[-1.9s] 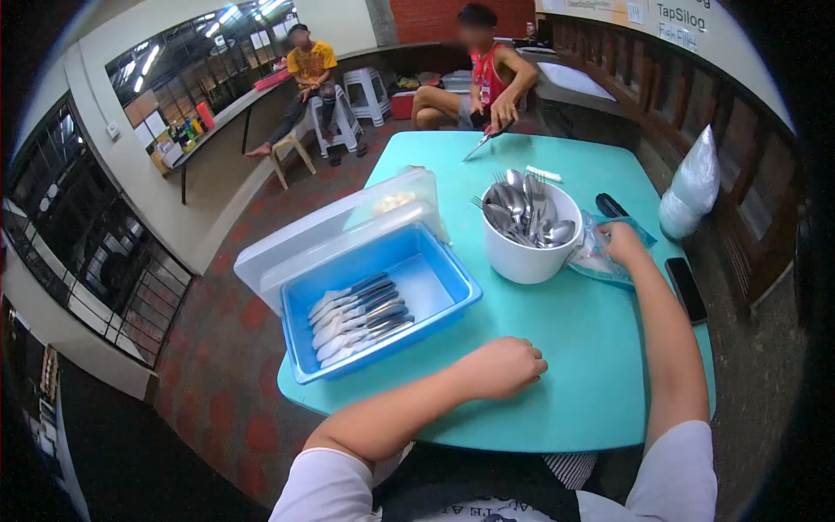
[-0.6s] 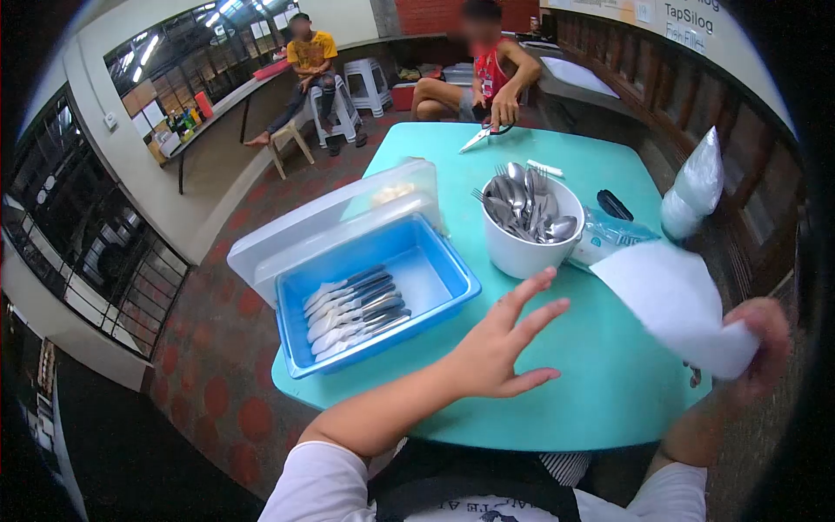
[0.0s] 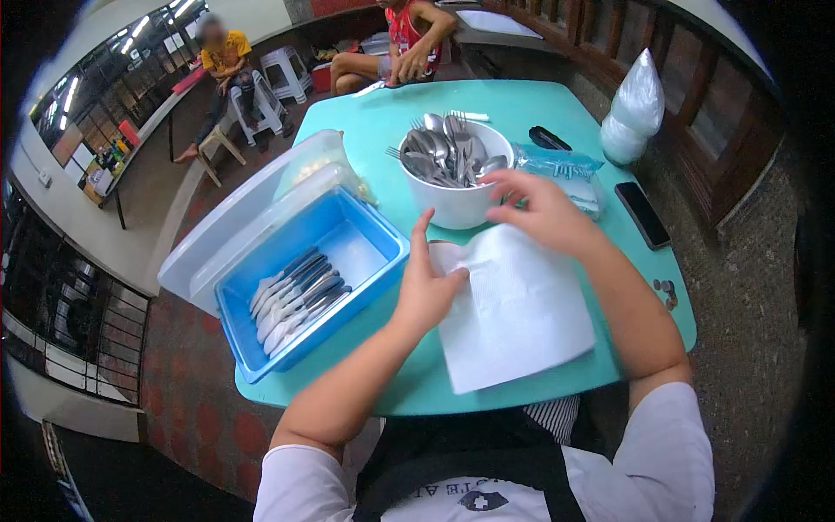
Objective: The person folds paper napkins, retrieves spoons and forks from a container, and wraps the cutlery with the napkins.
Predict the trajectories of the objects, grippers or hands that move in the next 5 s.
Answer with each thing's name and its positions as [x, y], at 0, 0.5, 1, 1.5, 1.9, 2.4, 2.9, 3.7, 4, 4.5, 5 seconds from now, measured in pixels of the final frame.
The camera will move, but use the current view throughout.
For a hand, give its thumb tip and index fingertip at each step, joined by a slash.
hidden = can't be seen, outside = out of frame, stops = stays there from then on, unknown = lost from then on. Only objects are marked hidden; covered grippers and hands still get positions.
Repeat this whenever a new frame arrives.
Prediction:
white paper napkin: [513, 311] [501, 279] [507, 297] [505, 308] [506, 299] [506, 298] [513, 304] [513, 304] [513, 309] [511, 311] [518, 302]
left hand: [463, 276]/[433, 210] [466, 269]/[450, 230] [470, 296]/[463, 281] [474, 291]/[456, 289] [470, 301]/[447, 298] [455, 310]/[451, 290] [448, 309]/[465, 302] [448, 317]/[474, 290] [461, 322]/[471, 290] [466, 316]/[473, 293] [464, 314]/[472, 295]
right hand: [490, 223]/[485, 190] [540, 266]/[532, 250] [541, 275]/[540, 257] [538, 265]/[536, 256] [534, 270]/[533, 256] [536, 272]/[535, 257] [548, 259]/[535, 262] [546, 260]/[541, 267] [508, 268]/[532, 266] [495, 276]/[520, 257] [540, 248]/[564, 244]

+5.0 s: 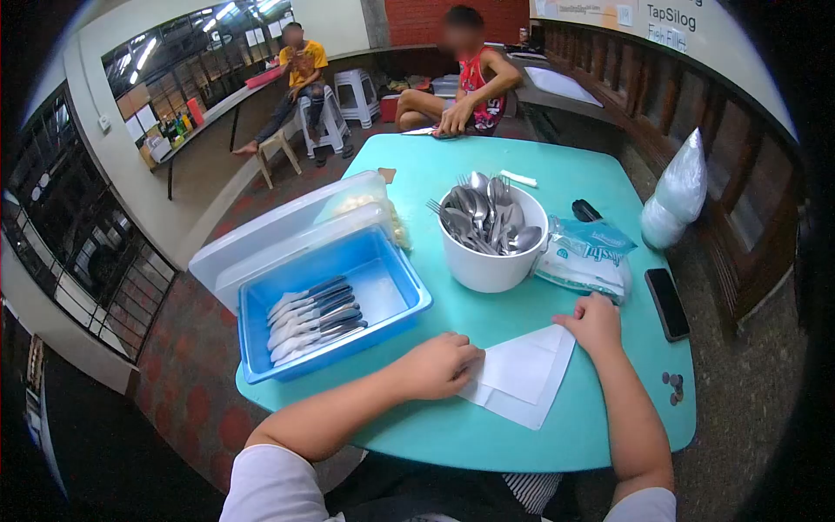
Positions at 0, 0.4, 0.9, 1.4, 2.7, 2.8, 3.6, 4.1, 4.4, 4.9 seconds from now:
white paper napkin: [522, 373] [518, 374] [498, 377] [492, 373] [512, 378] [511, 378] [508, 365] [499, 374] [500, 370] [505, 359]
left hand: [465, 374]/[478, 358] [465, 375]/[479, 356] [462, 377]/[474, 355] [445, 398]/[435, 378] [490, 416]/[493, 357] [490, 416]/[492, 356] [490, 391]/[492, 341] [513, 323]/[512, 337] [514, 329]/[513, 331] [517, 341]/[518, 340]
right hand: [556, 324]/[581, 325] [552, 317]/[552, 302] [497, 387]/[496, 349] [495, 389]/[496, 348] [523, 372]/[523, 334] [527, 371]/[527, 334] [511, 371]/[517, 330] [511, 371]/[513, 331] [511, 371]/[514, 333] [531, 351]/[536, 342]

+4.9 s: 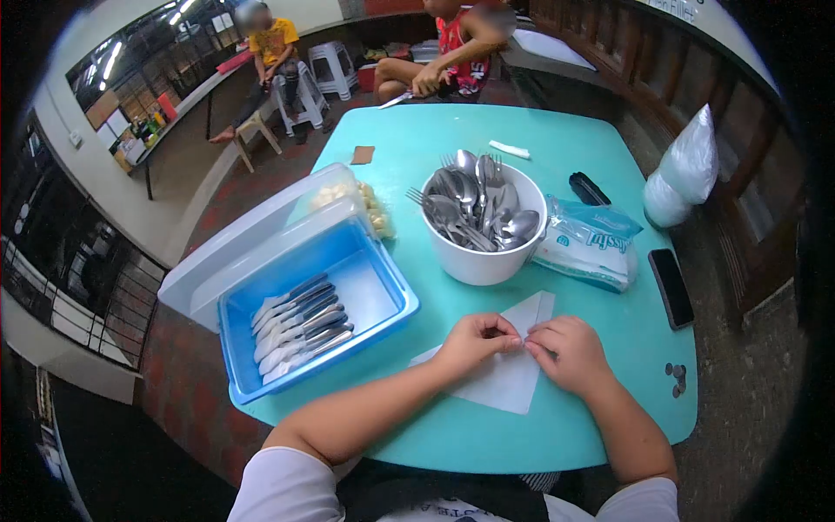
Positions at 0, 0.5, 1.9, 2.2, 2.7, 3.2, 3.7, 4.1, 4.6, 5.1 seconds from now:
metal spoon: hidden hidden [463, 199] [479, 142] [527, 344] [528, 359] [518, 370] [523, 364] [527, 364] [524, 350]
metal fork: hidden hidden hidden hidden hidden hidden [502, 185] [520, 451] [529, 352] [525, 347]
left hand: [515, 341]/[516, 339] [512, 343]/[516, 341] [519, 345]/[519, 343] [521, 345]/[522, 345] [503, 312]/[515, 318] [498, 307]/[513, 326] [492, 300]/[511, 333] [495, 304]/[511, 332] [491, 304]/[514, 328] [499, 306]/[516, 322]
right hand: [531, 353]/[536, 343] [543, 343]/[548, 341] [472, 234]/[479, 227] [487, 165]/[488, 161] [548, 345]/[547, 348] [510, 184]/[524, 175] [542, 119]/[535, 129] [553, 401]/[526, 395] [548, 374]/[551, 348] [534, 367]/[535, 346]

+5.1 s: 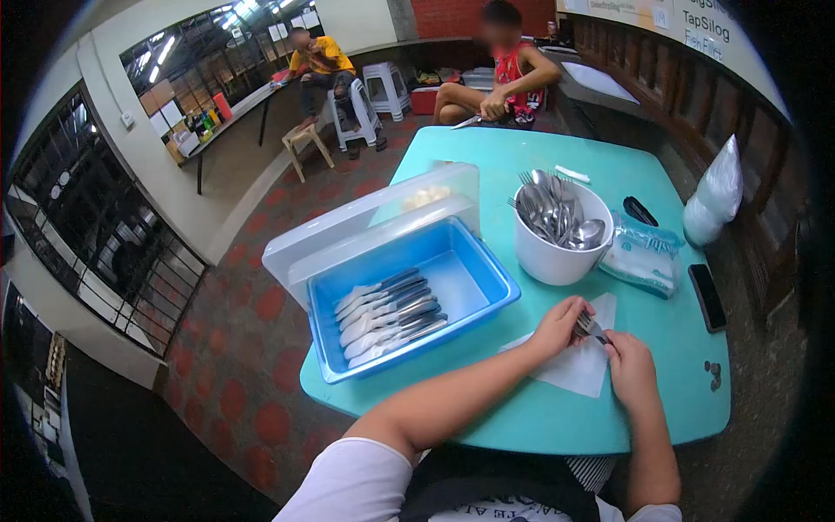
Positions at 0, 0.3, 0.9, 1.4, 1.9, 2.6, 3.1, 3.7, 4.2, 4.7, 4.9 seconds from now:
white paper napkin: [575, 361] [575, 361] [573, 353] [575, 342] [579, 344] [581, 351] [579, 351] [584, 313] [576, 293] [582, 287] [575, 295]
metal spoon: [599, 337] [602, 341] [597, 346] [585, 362] [589, 355] [594, 361] [594, 362] [604, 333] [592, 315] [592, 323] [585, 326]
metal fork: [600, 334] [603, 339] [599, 346] [587, 361] [590, 356] [596, 360] [595, 362] [605, 333] [594, 315] [592, 322] [585, 325]
left hand: [579, 298]/[591, 314] [583, 299]/[593, 317] [552, 328]/[557, 310] [554, 336]/[555, 312] [567, 329]/[559, 324] [574, 338]/[572, 330] [569, 342]/[562, 336] [580, 313]/[573, 307] [570, 297]/[562, 290] [570, 305]/[565, 297] [565, 309]/[562, 300]
right hand: [608, 350]/[609, 333] [607, 346]/[602, 341] [610, 354]/[609, 371] [593, 367]/[594, 383] [595, 363]/[597, 375] [601, 364]/[601, 381] [602, 367]/[604, 380] [613, 344]/[613, 347] [601, 325]/[598, 328] [596, 335]/[594, 335] [589, 343]/[587, 342]

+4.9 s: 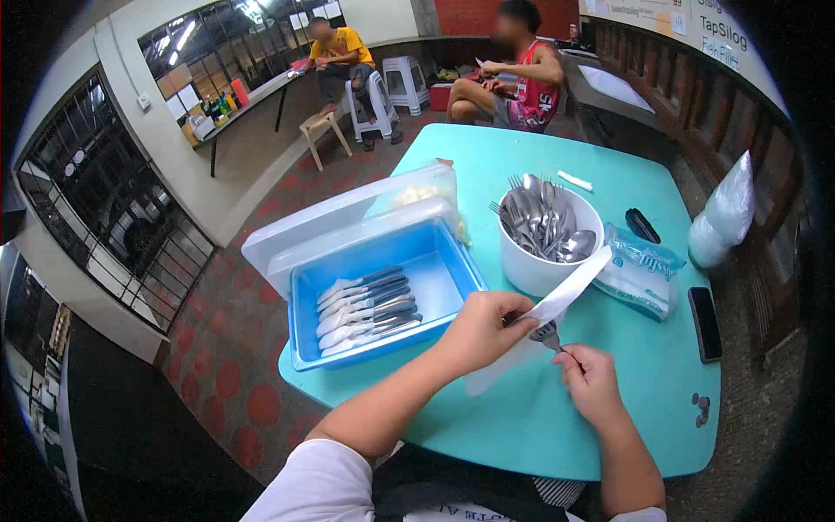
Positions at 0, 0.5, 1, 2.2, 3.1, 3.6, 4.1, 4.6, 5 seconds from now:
white paper napkin: [548, 311] [510, 405] [518, 412] [513, 405] [511, 409] [513, 398] [529, 328] [538, 327] [543, 322]
metal spoon: [556, 345] [545, 446] [554, 441] [553, 430] [554, 429] [568, 416] [565, 356] [561, 352] [565, 345]
metal fork: [556, 343] [546, 443] [553, 438] [553, 427] [554, 426] [559, 416] [565, 348] [561, 346] [565, 341]
left hand: [533, 325]/[532, 315] [540, 399]/[534, 390] [544, 397]/[544, 390] [548, 390]/[546, 385] [545, 389]/[558, 380] [544, 372]/[557, 362] [529, 324]/[531, 305] [532, 325]/[536, 307] [536, 322]/[538, 305]
right hand: [559, 362]/[559, 361] [555, 379]/[558, 364] [549, 387]/[549, 380] [553, 388]/[564, 380] [563, 399]/[572, 398] [565, 393]/[575, 393] [588, 351]/[593, 339] [571, 354]/[574, 356] [564, 361]/[576, 343]

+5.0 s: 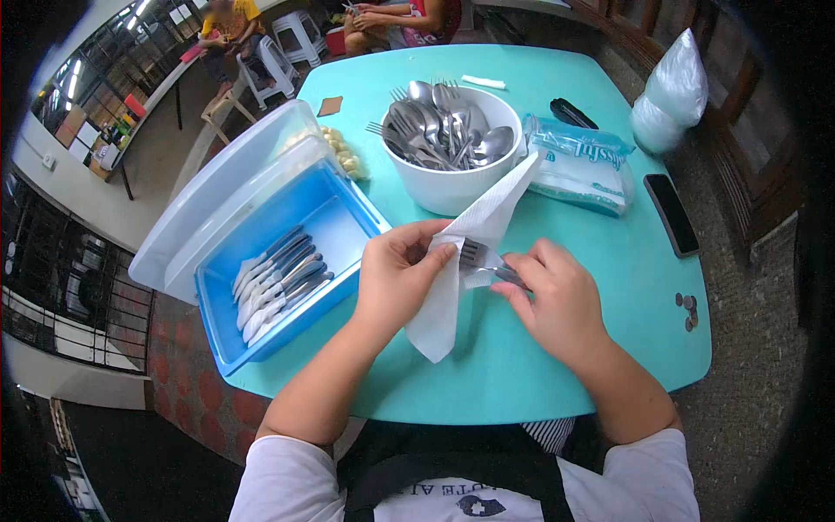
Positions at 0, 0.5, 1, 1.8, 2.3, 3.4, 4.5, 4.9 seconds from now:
white paper napkin: [463, 248] [462, 245] [465, 238] [470, 241] [473, 287] [488, 303] stops
metal spoon: [498, 271] [493, 267] [494, 266] [493, 264] [521, 326] hidden [577, 340] [569, 340]
metal fork: [498, 266] [494, 266] [494, 265] [493, 262] [521, 324] hidden [577, 336] [570, 337]
left hand: [453, 251]/[452, 229] [457, 253]/[451, 229] [453, 251]/[452, 239] [459, 253]/[457, 244] [474, 292]/[476, 282] [472, 286]/[483, 282] [455, 280]/[458, 270] [452, 279]/[453, 269]
right hand: [503, 292]/[514, 266] [505, 287]/[507, 291] [508, 278]/[508, 277] [506, 274]/[514, 279] [528, 284]/[531, 251] [520, 360]/[523, 353] [515, 292]/[539, 277] [513, 287]/[518, 262]

